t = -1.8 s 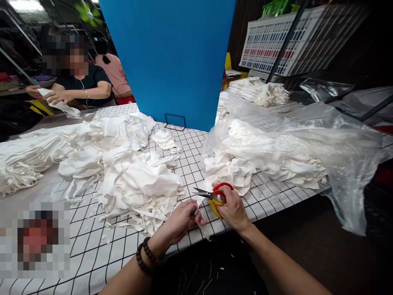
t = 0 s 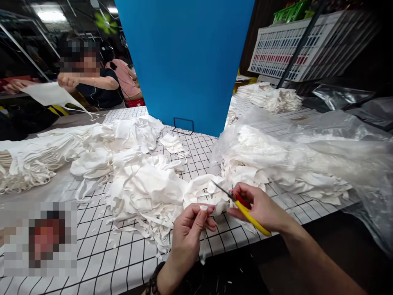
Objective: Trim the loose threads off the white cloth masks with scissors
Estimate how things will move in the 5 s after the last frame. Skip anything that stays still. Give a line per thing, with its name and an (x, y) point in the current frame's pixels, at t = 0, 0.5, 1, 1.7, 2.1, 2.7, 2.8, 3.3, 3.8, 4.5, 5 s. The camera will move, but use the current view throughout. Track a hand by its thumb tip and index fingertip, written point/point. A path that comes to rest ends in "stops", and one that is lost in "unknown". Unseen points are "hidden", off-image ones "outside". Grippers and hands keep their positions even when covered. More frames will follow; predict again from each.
scissors with red and yellow handles: (239, 204) (239, 227) (242, 230) (223, 192) (257, 171) (226, 236) (215, 249) (229, 206) (233, 207) (238, 227) (238, 229)
white cloth mask: (206, 193) (209, 193) (209, 193) (205, 208) (200, 210) (208, 193) (210, 194) (208, 197) (214, 202) (215, 199) (214, 198)
left hand: (205, 210)/(211, 213) (211, 218)/(216, 227) (213, 221)/(217, 230) (196, 232)/(198, 243) (174, 222)/(170, 233) (217, 196)/(217, 214) (217, 200)/(215, 212) (217, 210)/(222, 219) (208, 209)/(213, 217) (211, 212)/(215, 226) (213, 213)/(217, 224)
right hand: (230, 213)/(237, 202) (232, 236)/(240, 221) (232, 238)/(244, 228) (223, 195)/(225, 191) (241, 175)/(248, 173) (215, 244)/(221, 233) (212, 253)/(219, 244) (214, 206)/(222, 199) (217, 208)/(226, 203) (229, 231)/(239, 220) (228, 229)/(241, 224)

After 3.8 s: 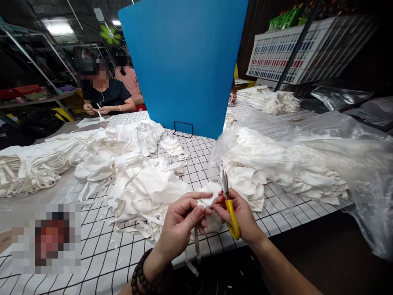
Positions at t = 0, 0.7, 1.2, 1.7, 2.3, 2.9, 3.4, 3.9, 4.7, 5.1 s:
scissors with red and yellow handles: (229, 206) (234, 225) (235, 227) (241, 216) (245, 206) (226, 263) (249, 239) (241, 209) (247, 221) (247, 222)
white cloth mask: (209, 200) (211, 197) (210, 196) (210, 201) (172, 185) (166, 183) (166, 183) hidden hidden hidden
left hand: (203, 207)/(209, 215) (208, 211)/(211, 223) (209, 211)/(213, 222) (209, 208)/(211, 215) (155, 161)/(151, 160) (236, 208)/(238, 215) (225, 215)/(220, 215) (225, 210)/(223, 218) (226, 206)/(228, 213) (228, 207)/(228, 214)
right hand: (214, 207)/(223, 203) (226, 229)/(235, 219) (225, 227)/(237, 222) (230, 219)/(244, 215) (241, 209)/(243, 205) (231, 267)/(226, 256) (235, 238)/(240, 230) (232, 208)/(237, 198) (243, 226)/(249, 218) (240, 224)/(248, 218)

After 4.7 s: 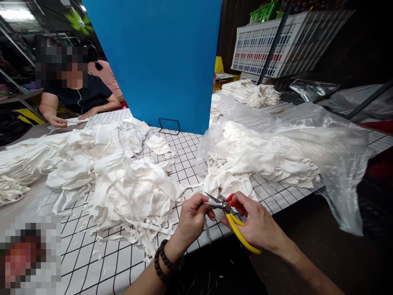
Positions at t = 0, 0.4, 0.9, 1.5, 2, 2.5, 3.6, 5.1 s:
scissors with red and yellow handles: (232, 214) (232, 215) (233, 216) (232, 191) (213, 175) (226, 129) (206, 180) (206, 198)
white cloth mask: (218, 179) (218, 181) (218, 180) (210, 179) (183, 171) (183, 171) (162, 202) (173, 196)
left hand: (211, 202)/(213, 208) (213, 203)/(213, 210) (213, 203)/(213, 211) (179, 177)/(180, 181) (133, 167)/(138, 170) (103, 186)/(104, 196) (135, 188)/(137, 193) (178, 202)/(184, 204)
right hand: (228, 219)/(234, 211) (225, 218)/(233, 211) (225, 216)/(237, 213) (229, 195)/(235, 188) (209, 181)/(214, 173) (212, 139)/(220, 136) (204, 182)/(204, 175) (194, 205)/(202, 195)

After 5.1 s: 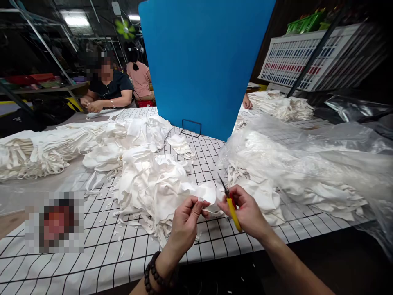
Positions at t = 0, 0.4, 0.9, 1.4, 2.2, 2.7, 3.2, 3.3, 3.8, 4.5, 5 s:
scissors with red and yellow handles: (230, 204) (230, 217) (229, 218) (233, 216) (276, 188) (270, 211) (259, 253) (262, 224) (241, 194) (258, 246) (261, 221)
white cloth mask: (196, 196) (195, 194) (196, 193) (200, 194) (163, 181) (163, 181) hidden hidden hidden hidden hidden
white cloth mask: (261, 199) (261, 199) (261, 199) (261, 199) (261, 199) (265, 195) (217, 214) (212, 220) (213, 215) (214, 190) (213, 192)
left hand: (202, 203)/(207, 206) (206, 206)/(210, 213) (208, 209)/(213, 216) (206, 204)/(210, 213) (223, 186)/(221, 180) (241, 173)/(241, 177) (180, 184)/(173, 193) (180, 188)/(171, 197) (210, 234)/(212, 221) (236, 208)/(243, 221) (234, 214)/(234, 216)
right hand: (217, 209)/(226, 201) (222, 224)/(229, 211) (224, 222)/(233, 216) (226, 219)/(239, 215) (267, 192)/(277, 189) unknown

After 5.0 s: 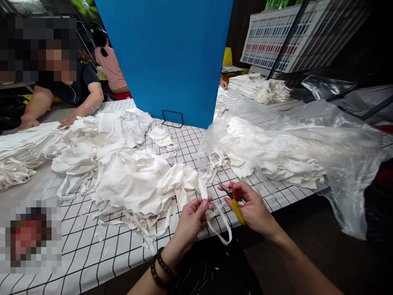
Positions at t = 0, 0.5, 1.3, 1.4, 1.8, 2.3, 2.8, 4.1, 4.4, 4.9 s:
scissors with red and yellow handles: (234, 202) (207, 195) (218, 204) (218, 204) (220, 205) (231, 191) (207, 188) (207, 201) (203, 203) (218, 215)
right hand: (224, 203)/(227, 197) (199, 196)/(207, 190) (213, 210)/(217, 200) (212, 210)/(218, 200) (215, 207)/(222, 202) (218, 195)/(228, 193) (206, 191)/(211, 189) (195, 204)/(200, 195) (191, 206)/(198, 198) (212, 222)/(218, 209)

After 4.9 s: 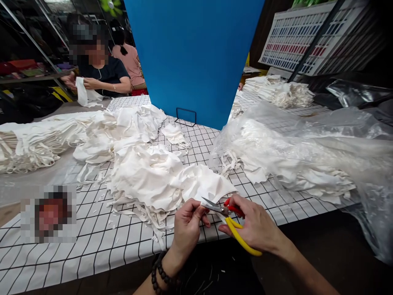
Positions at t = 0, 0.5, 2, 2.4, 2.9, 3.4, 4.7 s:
left hand: (206, 205)/(207, 211) (206, 208)/(207, 213) (209, 205)/(209, 214) (206, 197)/(205, 213) (209, 203)/(211, 210) (210, 206)/(213, 213) (210, 208)/(213, 217)
right hand: (224, 224)/(231, 212) (221, 222)/(229, 213) (224, 228)/(235, 216) (228, 221)/(236, 212) (228, 231)/(241, 223) (223, 230)/(237, 221) (220, 227)/(237, 222)

